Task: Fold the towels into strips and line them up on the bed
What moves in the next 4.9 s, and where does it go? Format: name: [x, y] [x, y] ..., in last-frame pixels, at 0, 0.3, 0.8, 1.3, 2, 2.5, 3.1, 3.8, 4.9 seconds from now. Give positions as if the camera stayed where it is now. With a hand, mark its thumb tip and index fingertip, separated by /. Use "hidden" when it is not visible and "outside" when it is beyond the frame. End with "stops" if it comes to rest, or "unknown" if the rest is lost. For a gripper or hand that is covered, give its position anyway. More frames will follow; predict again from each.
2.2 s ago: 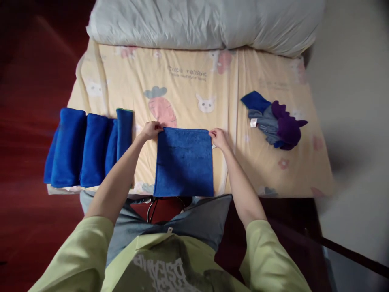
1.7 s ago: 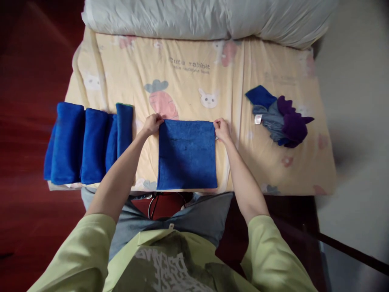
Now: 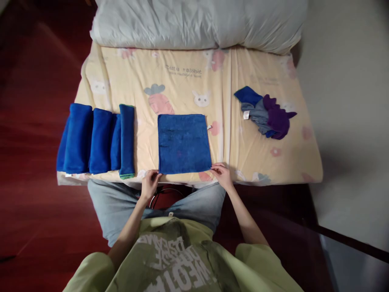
blue square towel: [184, 144] [185, 144] [184, 144] [183, 151] [183, 152] [183, 150] [183, 148] [183, 144] [183, 140]
left hand: [161, 174]/[160, 174] [160, 174]/[158, 174] [159, 173]/[157, 173] [156, 178]/[155, 175] [162, 124]/[165, 123] [160, 120]/[162, 120] [165, 122]/[163, 120] unknown
right hand: [211, 170]/[212, 169] [211, 172]/[213, 167] [210, 171]/[211, 169] [210, 174]/[212, 172] [200, 125]/[198, 126] unknown

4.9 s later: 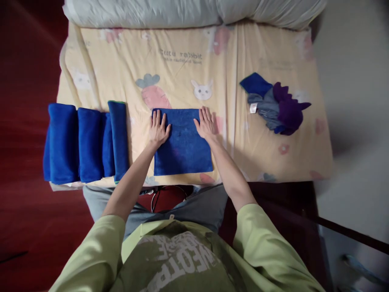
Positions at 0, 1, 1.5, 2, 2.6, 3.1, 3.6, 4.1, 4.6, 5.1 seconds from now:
blue square towel: [182, 141] [180, 147] [179, 158] [179, 158] [178, 152] stops
left hand: [174, 129]/[169, 116] [156, 179]/[164, 172] [150, 186]/[158, 182] [150, 186]/[156, 182] [150, 176]/[152, 173] [150, 168]/[152, 166] [151, 163]/[153, 163] [151, 165]/[152, 164] [153, 175]/[160, 170] [154, 176]/[159, 167]
right hand: [194, 121]/[197, 107] [209, 175]/[200, 171] [207, 188]/[198, 185] [208, 186]/[199, 184] [208, 174]/[205, 169] [207, 167]/[205, 164] [207, 164]/[205, 164] [206, 164]/[206, 165] [204, 175]/[198, 170] [203, 176]/[199, 168]

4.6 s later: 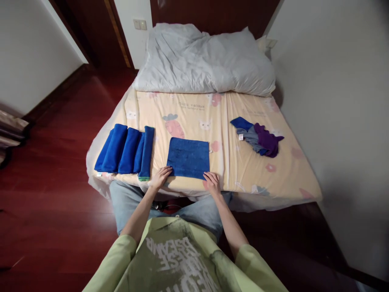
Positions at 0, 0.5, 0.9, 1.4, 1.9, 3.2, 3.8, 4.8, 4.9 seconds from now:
left hand: [168, 174]/[173, 172] [168, 176]/[173, 169] [166, 173]/[173, 169] [162, 180]/[170, 175] [166, 172]/[167, 171] [167, 168]/[167, 166] [168, 178]/[173, 169] [165, 174]/[169, 171] [166, 172]/[169, 170]
right hand: [207, 179]/[202, 174] [206, 180]/[203, 173] [209, 178]/[202, 171] [207, 186]/[202, 180] [208, 179]/[207, 176] [207, 171]/[208, 172] [206, 181]/[203, 172] stops

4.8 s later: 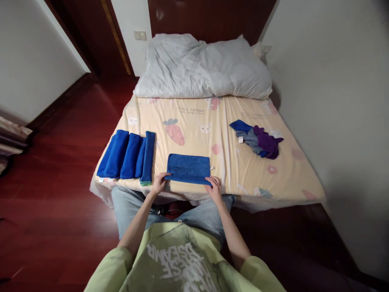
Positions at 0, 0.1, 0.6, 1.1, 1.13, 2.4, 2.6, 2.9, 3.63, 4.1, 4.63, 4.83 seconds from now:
left hand: [167, 178]/[171, 175] [168, 176]/[170, 174] [169, 171]/[168, 171] [169, 169]/[168, 168] [169, 169]/[168, 168] [165, 180]/[174, 173] [163, 184]/[171, 177] [167, 178]/[170, 174] [168, 168]/[167, 171] [169, 169]/[167, 168] [172, 172]/[176, 168] [169, 168]/[174, 167]
right hand: [209, 184]/[205, 178] [210, 182]/[206, 177] [209, 175]/[210, 180] [209, 172]/[208, 175] [209, 172]/[208, 175] [210, 184]/[204, 176] [210, 188]/[205, 180] [210, 183]/[207, 178] [208, 170]/[209, 173] [209, 171]/[209, 169] [208, 175]/[204, 168] [205, 178]/[201, 173]

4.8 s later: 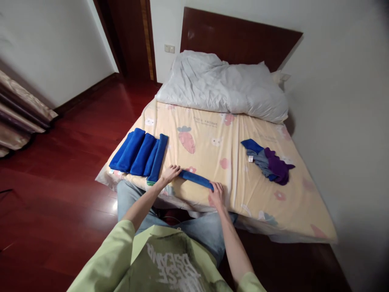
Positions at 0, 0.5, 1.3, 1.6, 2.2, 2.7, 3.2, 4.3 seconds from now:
blue square towel: [196, 178] [156, 161] [151, 156] stops
purple towel: [278, 165] [278, 165] [278, 165] [278, 165] [279, 162] [289, 162] [289, 167] [204, 187]
left hand: [177, 173]/[181, 172] [163, 142]/[164, 144] [156, 136]/[158, 139] [179, 152]/[182, 154] [202, 182]/[202, 182] [201, 183]/[202, 181] [202, 185]/[202, 186] [185, 158]/[185, 160]
right hand: [211, 189]/[208, 183] [152, 185]/[149, 183] [143, 173]/[141, 171] [160, 181]/[157, 176] [274, 174]/[274, 170] [312, 163]/[314, 159] [349, 139]/[348, 140] [253, 181]/[250, 183]

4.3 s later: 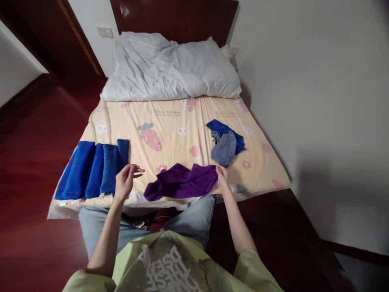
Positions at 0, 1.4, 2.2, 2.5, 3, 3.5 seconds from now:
purple towel: [181, 182] [166, 179] [170, 177] [168, 175] [160, 175] [167, 170]
grey towel: [224, 148] [233, 138] stops
left hand: [138, 167]/[142, 167] [157, 183]/[163, 175] [152, 166]/[150, 169] [139, 158]/[132, 160] [104, 153]/[110, 154] [85, 141]/[89, 140]
right hand: [217, 165]/[217, 166] [230, 146]/[232, 146] [203, 159]/[199, 157] [200, 158]/[205, 160] [204, 176]/[201, 175] [229, 169]/[234, 171]

